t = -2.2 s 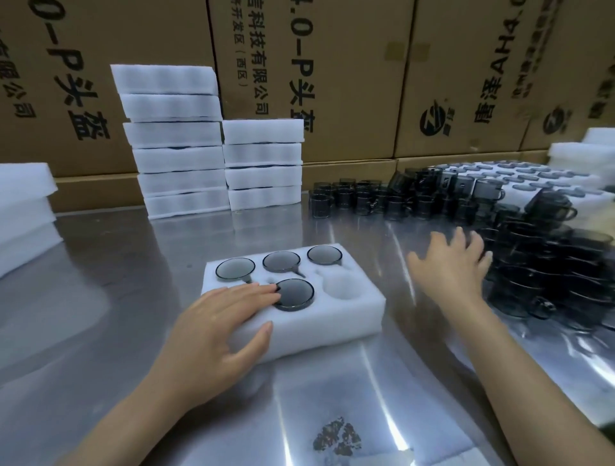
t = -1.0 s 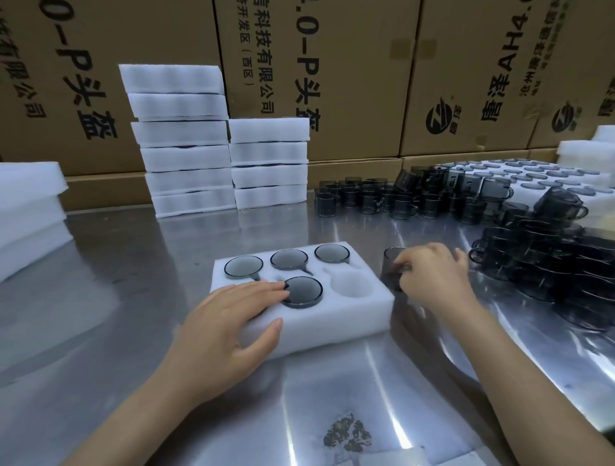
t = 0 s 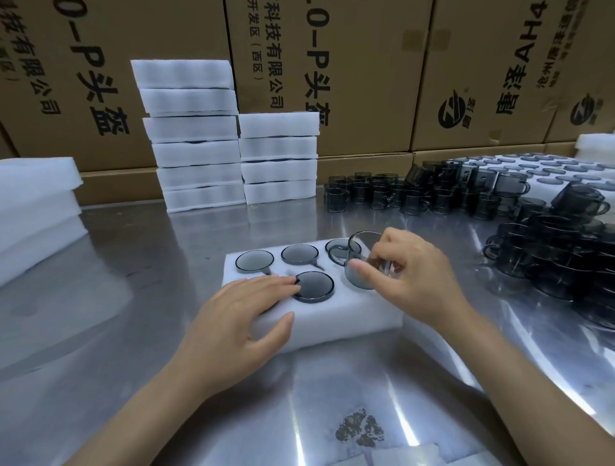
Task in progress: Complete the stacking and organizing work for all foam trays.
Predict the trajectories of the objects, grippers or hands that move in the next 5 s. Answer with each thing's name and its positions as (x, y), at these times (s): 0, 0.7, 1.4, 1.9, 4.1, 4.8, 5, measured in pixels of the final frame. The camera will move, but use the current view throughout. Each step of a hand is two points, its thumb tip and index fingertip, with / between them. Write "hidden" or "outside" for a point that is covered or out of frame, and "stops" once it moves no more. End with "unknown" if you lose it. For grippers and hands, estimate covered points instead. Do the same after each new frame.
white foam tray with mugs: (312, 292) (312, 292) (312, 292) (312, 291) hidden hidden (277, 98)
smoky glass mug: (366, 259) (363, 268) (361, 274) (362, 277) hidden hidden hidden
left hand: (293, 313)/(304, 284) (308, 320)/(309, 283) (355, 333)/(356, 278) (255, 276)/(258, 277) unknown
right hand: (349, 258)/(375, 276) (398, 231)/(375, 208) (357, 284)/(344, 255) (374, 261)/(355, 285) unknown

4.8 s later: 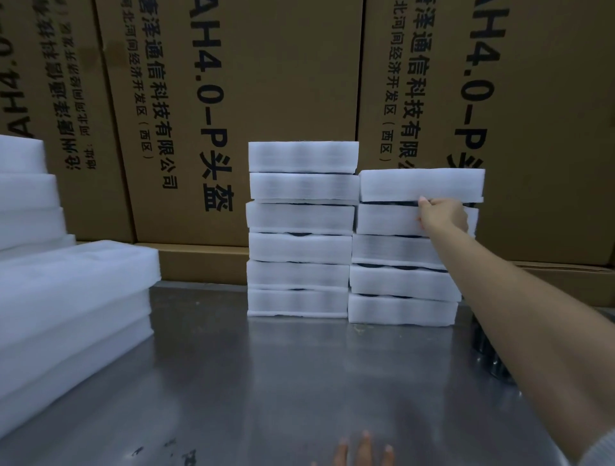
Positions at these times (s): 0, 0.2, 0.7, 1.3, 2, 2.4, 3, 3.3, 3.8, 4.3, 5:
white six-hole foam tray: (67, 283) (67, 283) (67, 283) (67, 283) (26, 280) (114, 253) outside outside hidden hidden hidden
white six-hole foam tray: (69, 335) (69, 335) (69, 335) (69, 335) (69, 335) outside hidden hidden hidden hidden hidden

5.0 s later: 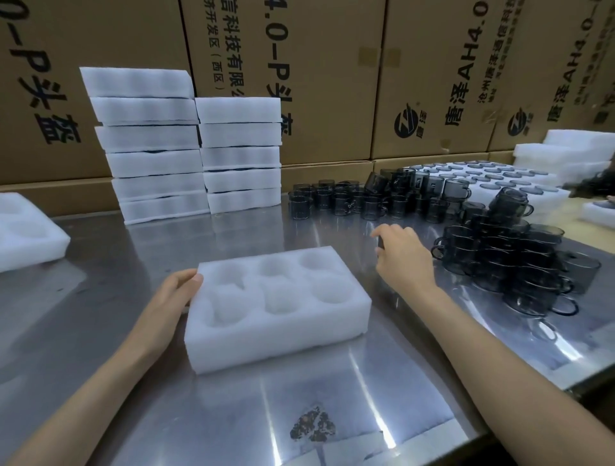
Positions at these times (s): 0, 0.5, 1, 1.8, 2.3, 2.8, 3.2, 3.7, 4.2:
white six-hole foam tray: (277, 306) (277, 306) (277, 306) (277, 306) (272, 308) (274, 312) (281, 293) (284, 313) (279, 315)
smoky glass mug: (386, 250) (394, 256) (394, 256) (394, 256) (394, 256) (351, 267) (335, 212) (229, 228) (215, 261)
smoky glass mug: hidden hidden hidden (468, 258) (403, 252) (390, 249) stops
smoky glass mug: hidden hidden hidden (401, 239) (343, 241) (334, 239) stops
left hand: (196, 273)/(207, 270) (198, 273)/(209, 272) (199, 273)/(210, 271) (201, 272)/(212, 273) (209, 285)/(210, 271) (199, 295)/(206, 257) (201, 298)/(214, 269) (204, 295)/(212, 258) (201, 296)/(216, 250)
right hand: (381, 244)/(376, 232) (430, 234)/(464, 226) (427, 247)/(464, 239) (403, 224)/(409, 234) (354, 221)/(349, 236) (335, 269)/(338, 273) (346, 212)/(338, 213) (266, 231)/(254, 234) (227, 250)/(241, 270)

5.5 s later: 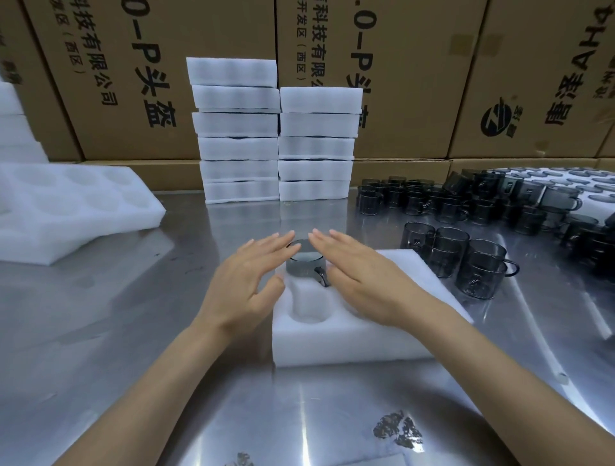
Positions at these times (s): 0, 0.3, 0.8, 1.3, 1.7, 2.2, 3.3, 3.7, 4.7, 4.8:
smoky glass mug: hidden hidden hidden (443, 254) (422, 220) (350, 233) (355, 256) (351, 263) stops
smoky glass mug: (480, 274) (480, 274) (480, 274) (480, 274) (480, 274) (480, 274) (480, 274) (480, 274) (442, 233) (428, 229)
left hand: (278, 272)/(300, 240) (283, 281)/(303, 261) (299, 276)/(312, 263) (284, 287)/(298, 278) (286, 289)/(299, 280) (288, 289)/(299, 281) (338, 269)/(357, 241) (356, 291)/(363, 253) (336, 266)/(353, 256) (337, 267)/(353, 255)
right hand: (328, 262)/(308, 232) (325, 273)/(305, 250) (418, 227)/(415, 215) (441, 253)/(440, 258) (420, 197)/(432, 219) (361, 243)/(358, 242) (359, 256)/(367, 251) (368, 269)/(343, 245) (443, 220)/(441, 204) (423, 222)/(419, 201)

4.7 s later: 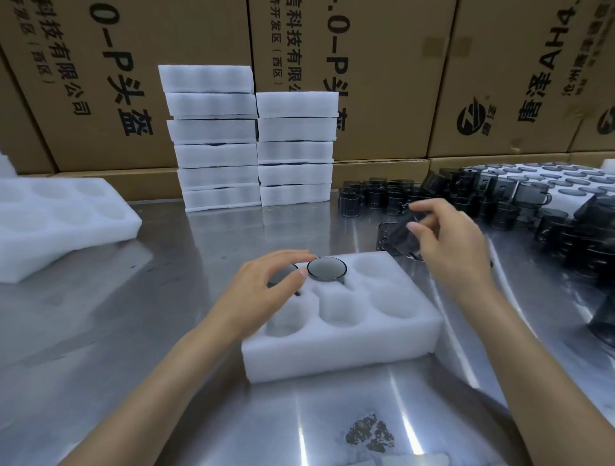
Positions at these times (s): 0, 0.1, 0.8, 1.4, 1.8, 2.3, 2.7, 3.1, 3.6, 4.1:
smoky glass mug: (407, 234) (393, 232) (374, 258) (378, 263) (371, 265) stops
smoky glass mug: (463, 254) (463, 254) (463, 254) (463, 254) (465, 254) (406, 210) (280, 294) (275, 313) (281, 314) (282, 322)
left hand: (307, 272)/(324, 260) (307, 272)/(324, 259) (335, 273)/(341, 238) (371, 294)/(376, 260) (353, 259)/(361, 251) (247, 256)/(268, 247) (246, 256)/(266, 237) (259, 268)/(289, 267) (276, 325)/(287, 277) (275, 361)/(283, 314)
right hand: (413, 220)/(411, 205) (394, 223)/(389, 202) (386, 232)/(366, 219) (376, 258)/(358, 254) (436, 257)/(447, 246) (407, 217)/(409, 230) (291, 300)/(302, 301) (278, 311)/(294, 318) (279, 321)/(271, 274) (277, 336)/(268, 289)

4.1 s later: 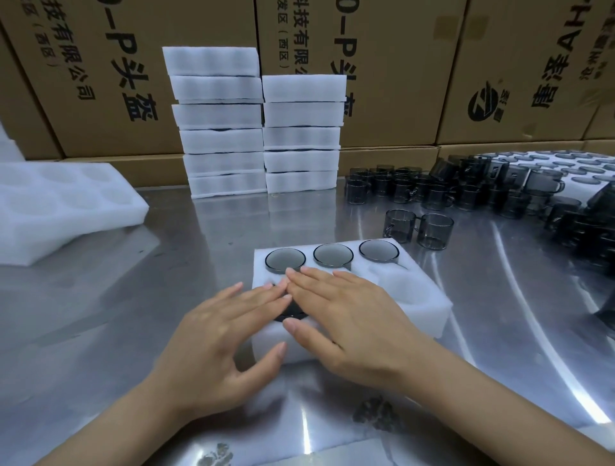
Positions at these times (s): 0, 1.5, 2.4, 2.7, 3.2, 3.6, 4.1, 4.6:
smoky glass mug: (291, 304) (291, 290) stops
smoky glass mug: (400, 226) (409, 195) (346, 273) (347, 282) (349, 290) stops
smoky glass mug: (434, 232) (434, 232) (434, 232) (434, 232) (434, 232) (434, 232) (430, 232) (417, 229)
left hand: (283, 342)/(291, 297) (306, 331)/(303, 294) (309, 332)/(309, 287) (330, 331)/(333, 265) (334, 335)/(332, 295) (339, 330)/(329, 298) (349, 330)/(355, 297) (345, 327)/(356, 297)
right hand: (286, 318)/(276, 273) (410, 165)/(425, 171) (308, 275)/(332, 253) (346, 285)/(331, 242) (341, 306)/(325, 260) (369, 242)/(349, 232) (417, 236)/(430, 226) (403, 237)/(414, 201)

